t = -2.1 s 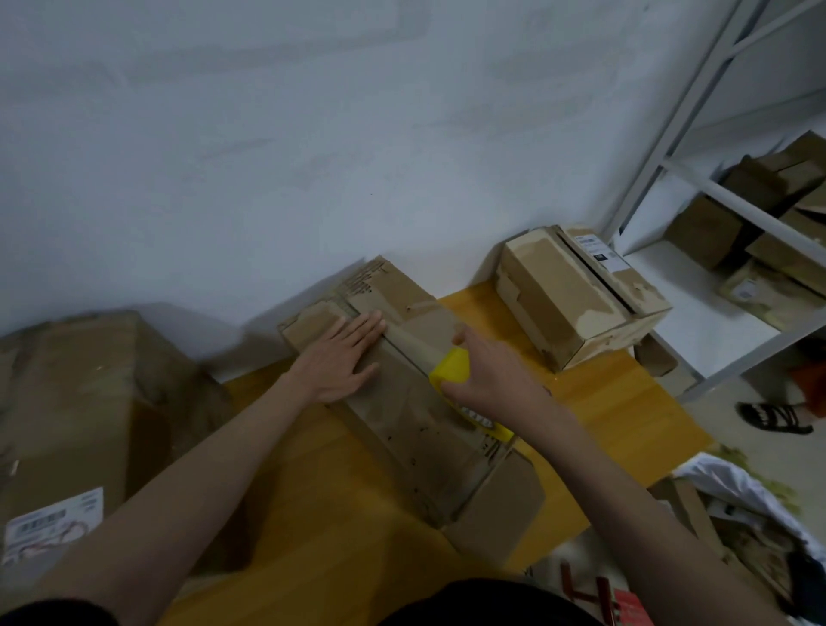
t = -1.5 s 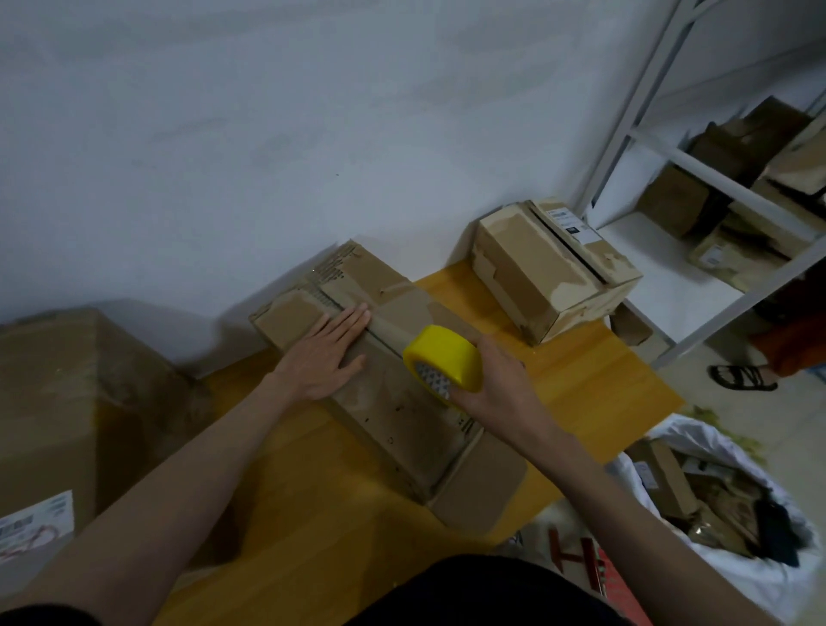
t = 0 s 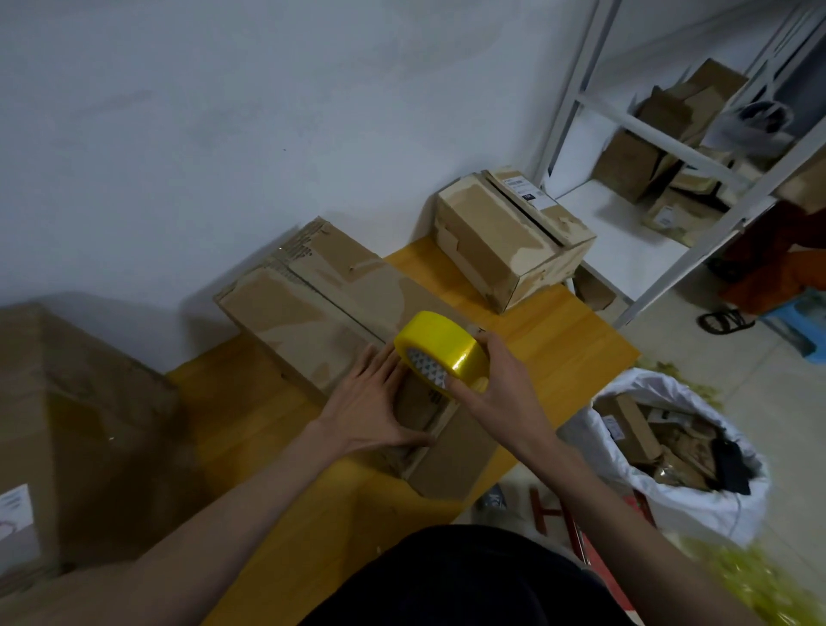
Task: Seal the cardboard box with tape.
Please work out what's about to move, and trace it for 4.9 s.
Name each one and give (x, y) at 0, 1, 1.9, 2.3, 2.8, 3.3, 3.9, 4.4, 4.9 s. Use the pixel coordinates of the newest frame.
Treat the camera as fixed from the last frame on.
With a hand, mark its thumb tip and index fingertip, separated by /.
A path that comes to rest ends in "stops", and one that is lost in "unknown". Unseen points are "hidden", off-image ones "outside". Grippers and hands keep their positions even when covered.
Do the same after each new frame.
yellow tape roll: (440, 352) (443, 402) (438, 411) (438, 411) (442, 412) (442, 413) (444, 412) (440, 413) (438, 413)
small white cutter: hidden (532, 405) (525, 401) (507, 355) (444, 353) (429, 363) (484, 338) (523, 391) (522, 387)
left hand: (433, 436)/(412, 345) (390, 394)/(397, 325) (389, 398)/(393, 334) (380, 399)/(386, 335) (445, 391)/(417, 409) (448, 394)/(417, 405) (450, 394)/(416, 399) (447, 394)/(404, 396) (446, 393)/(407, 394)
right hand: (441, 375)/(465, 343) (437, 436)/(459, 403) (536, 403)/(521, 395) (502, 354)/(500, 349) (442, 355)/(434, 354) (426, 369)/(418, 366) (479, 345)/(477, 340) (527, 389)/(524, 388) (439, 369)/(435, 394)

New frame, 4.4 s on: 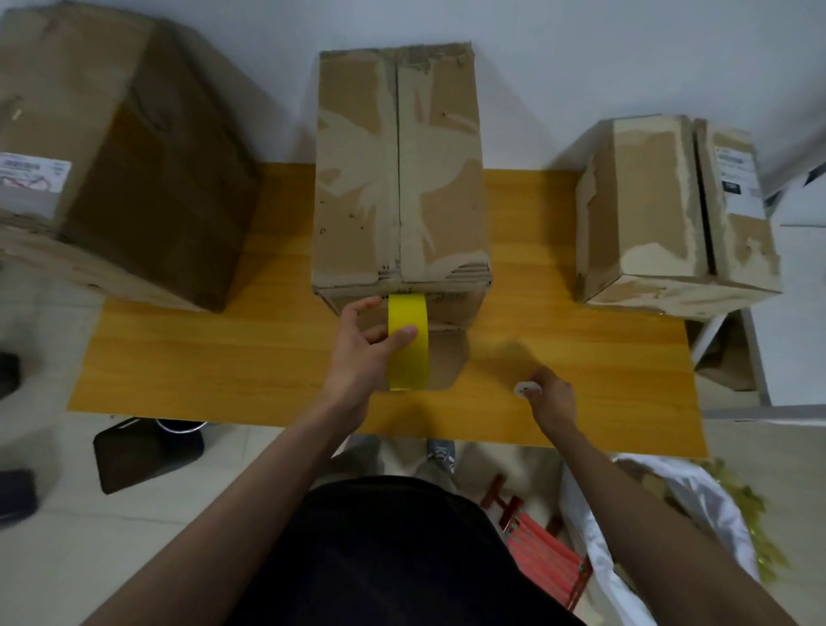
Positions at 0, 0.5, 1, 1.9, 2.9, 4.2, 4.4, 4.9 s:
yellow tape roll: (408, 341) (404, 339) (397, 349) (496, 377) (558, 364) (575, 401) (574, 400) (601, 398)
left hand: (411, 326)/(379, 300) (409, 323)/(381, 299) (375, 290)/(373, 274) (503, 354)/(502, 334) (551, 322)/(556, 332) (585, 362)/(581, 338) (562, 365)/(567, 333) (477, 371)/(489, 334)
right hand: (532, 391)/(532, 388) (419, 297)/(407, 319) (398, 315)/(387, 325) (499, 377)/(502, 364) (562, 358)/(578, 355) (591, 402)/(608, 391) (580, 403)/(615, 373) (585, 406)/(592, 383)

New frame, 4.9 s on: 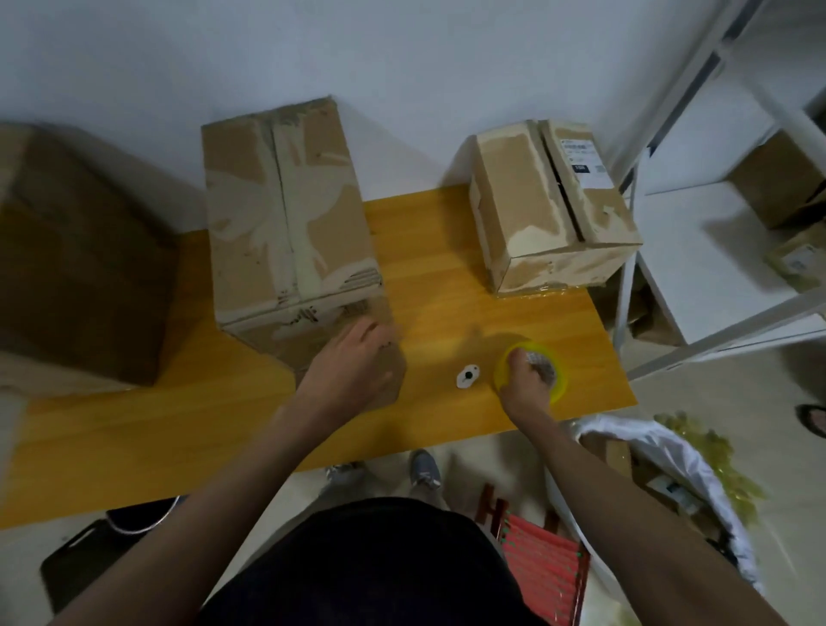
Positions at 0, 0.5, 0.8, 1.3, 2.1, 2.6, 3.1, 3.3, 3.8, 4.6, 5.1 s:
long medium cardboard box: (293, 239) (293, 239) (293, 239) (293, 239) (293, 239) (293, 239) (301, 238) (303, 257) (298, 268) stops
left hand: (391, 369)/(394, 333) (300, 304)/(300, 274) (307, 295)/(313, 284) (309, 308)/(305, 300) (288, 250)/(286, 215) (275, 172)/(275, 147) (279, 162)/(272, 132) (279, 170)/(274, 141) (283, 134)/(287, 138) (461, 247)/(470, 203) (467, 354)/(465, 317)
right hand: (514, 383)/(515, 361) (410, 280)/(404, 267) (319, 289)/(314, 280) (317, 301)/(323, 294) (301, 245)/(296, 220) (285, 170)/(282, 148) (289, 153)/(286, 132) (293, 161)/(291, 138) (292, 130)/(287, 136) (515, 251)/(515, 221) (519, 384)/(528, 358)

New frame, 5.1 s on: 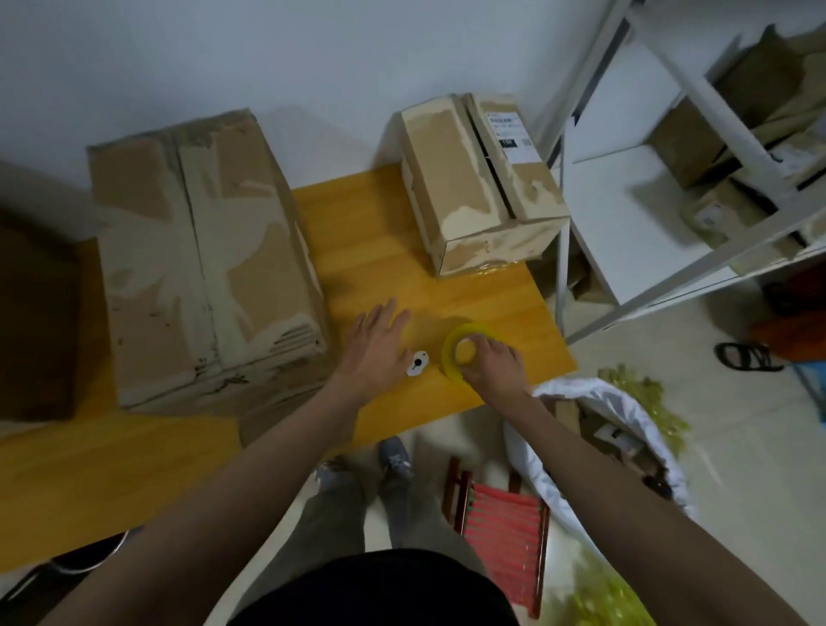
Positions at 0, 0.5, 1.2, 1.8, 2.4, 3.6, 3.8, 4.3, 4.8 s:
yellow tape roll: (470, 352) (467, 354) (355, 403) (258, 373) (272, 349) (223, 362) (219, 363) (308, 328) (300, 325)
left hand: (410, 345)/(405, 307) (411, 357)/(414, 330) (296, 385)/(301, 391) (119, 374)/(121, 395) (102, 394)/(105, 401) (134, 409)/(114, 373) (171, 436)/(130, 382) (195, 445)/(146, 385) (260, 413)/(204, 351)
right hand: (465, 366)/(473, 340) (471, 383)/(464, 351) (357, 447)/(349, 432) (234, 448)/(247, 369) (263, 376)/(220, 328) (195, 385)/(139, 337) (203, 393)/(169, 336) (309, 348)/(283, 308) (293, 348)/(268, 296)

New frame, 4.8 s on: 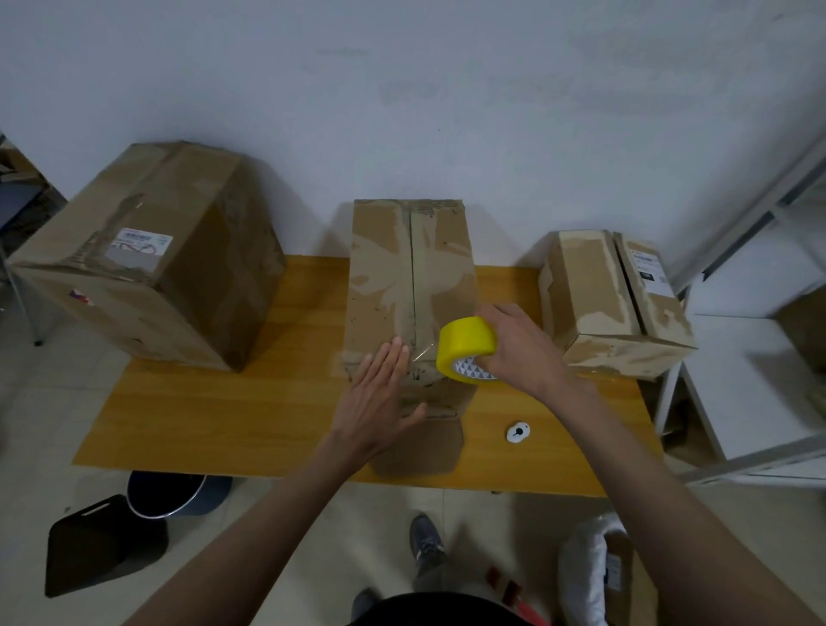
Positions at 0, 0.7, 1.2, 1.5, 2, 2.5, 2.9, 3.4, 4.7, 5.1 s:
yellow tape roll: (470, 350) (476, 346) (498, 338) (493, 337) (503, 338) (530, 373) (510, 377) stops
small white cutter: (518, 432) (518, 432) (518, 432) (518, 432) (518, 432) (518, 432) (518, 432) hidden (522, 371) (502, 364)
left hand: (427, 402)/(404, 343) (416, 402)/(396, 340) (426, 404)/(408, 340) (431, 401)/(407, 338) (451, 401)/(437, 336) (449, 403)/(441, 339) (446, 404)/(439, 340) (444, 400)/(439, 338) (485, 357)/(503, 334) (476, 357)/(492, 335)
right hand: (474, 360)/(472, 317) (486, 357)/(484, 315) (505, 346)/(497, 304) (501, 341)/(489, 299) (516, 350)/(520, 321) (545, 382)/(545, 361) (516, 390)/(528, 357) (530, 437)/(513, 426) (526, 378)/(519, 362) (500, 358)/(503, 357)

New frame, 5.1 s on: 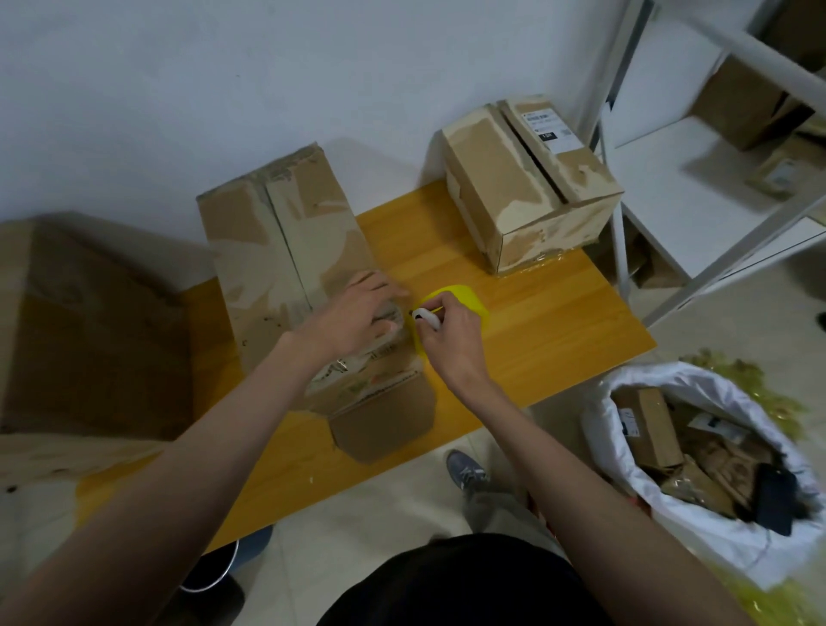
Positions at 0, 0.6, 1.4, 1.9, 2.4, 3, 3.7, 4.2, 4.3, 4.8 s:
yellow tape roll: (452, 314) (456, 310) (437, 319) (455, 318) (487, 313) (501, 335) (500, 354) (494, 349) (494, 350) (494, 342)
small white cutter: (427, 318) (421, 319) (489, 362) (491, 356) (491, 356) hidden hidden hidden hidden hidden
left hand: (397, 324)/(405, 290) (425, 287)/(424, 290) (431, 310)/(433, 303) (461, 312)/(462, 299) (496, 309)/(460, 279) (502, 326)/(473, 308) (502, 361)/(483, 328) (488, 353)/(476, 327) (486, 349)/(475, 325) (488, 339)/(475, 310)
right hand: (421, 314)/(425, 310) (417, 317)/(419, 316) (499, 358)/(494, 353) (470, 344)/(467, 301) (484, 343)/(509, 340) (494, 366)/(529, 366) (492, 381)/(494, 358) (482, 374)/(487, 356) (482, 374)/(487, 358) (482, 364)/(485, 344)

